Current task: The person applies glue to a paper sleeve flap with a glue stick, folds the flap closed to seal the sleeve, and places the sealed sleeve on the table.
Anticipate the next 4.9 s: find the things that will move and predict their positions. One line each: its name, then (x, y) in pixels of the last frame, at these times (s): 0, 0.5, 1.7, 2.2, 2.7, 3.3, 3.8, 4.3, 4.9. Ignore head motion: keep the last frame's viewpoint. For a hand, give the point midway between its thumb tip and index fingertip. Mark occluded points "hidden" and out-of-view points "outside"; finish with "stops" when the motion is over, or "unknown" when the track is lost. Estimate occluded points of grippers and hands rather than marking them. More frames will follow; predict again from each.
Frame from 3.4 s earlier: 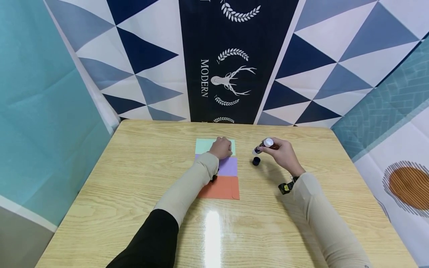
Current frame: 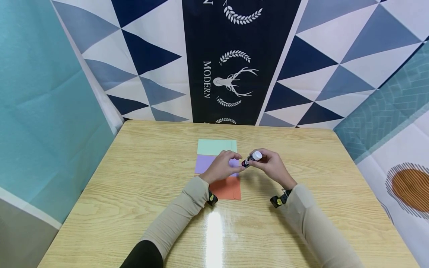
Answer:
right hand: (256, 159) (258, 160) (258, 159) (260, 156) (261, 157) (259, 163) (257, 167) (255, 170) (257, 174)

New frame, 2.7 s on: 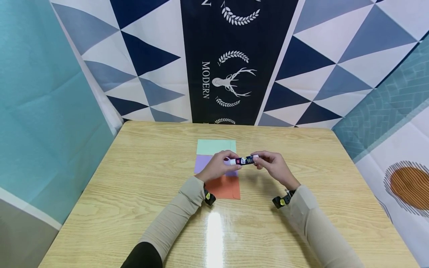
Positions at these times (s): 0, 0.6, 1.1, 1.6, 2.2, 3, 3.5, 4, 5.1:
right hand: (260, 156) (258, 163) (256, 166) (254, 169) (256, 173) (254, 170) (255, 172) (255, 169) (256, 174)

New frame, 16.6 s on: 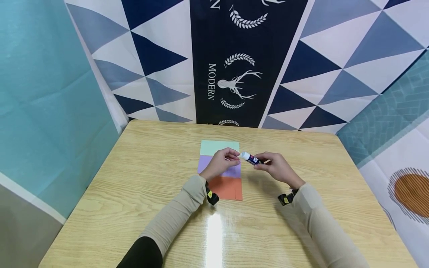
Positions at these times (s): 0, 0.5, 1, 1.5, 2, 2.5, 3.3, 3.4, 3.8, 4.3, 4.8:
dark blue and white glue stick: (254, 160) (262, 159) (270, 165) (277, 170) (278, 170) (275, 168) (272, 167) (272, 167) (270, 166) stops
dark blue glue stick cap: (260, 163) (260, 163) (260, 163) (260, 163) (260, 162) (257, 161) (254, 156) (253, 156) (250, 154) (247, 156) (245, 160)
left hand: (247, 159) (249, 157) (258, 159) (269, 161) (270, 164) (267, 163) (264, 157) (264, 156) (260, 155) (257, 157) (255, 160)
right hand: (260, 162) (269, 162) (277, 167) (284, 173) (285, 172) (283, 171) (278, 169) (279, 170) (278, 169) (276, 169) (274, 170)

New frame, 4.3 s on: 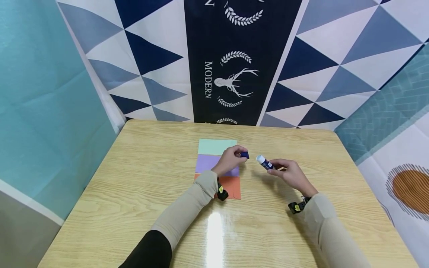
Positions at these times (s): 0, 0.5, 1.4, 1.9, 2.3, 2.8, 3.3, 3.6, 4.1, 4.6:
dark blue and white glue stick: (267, 165) (265, 166) (262, 168) (261, 169) (259, 169) (258, 169) (256, 168) stops
dark blue glue stick cap: (245, 155) (243, 158) (247, 161) (247, 162) (246, 164) stops
left hand: (255, 155) (253, 158) (256, 162) (257, 163) (255, 164) stops
right hand: (274, 167) (272, 168) (268, 170) (268, 170) (267, 170) (265, 170) (262, 170) stops

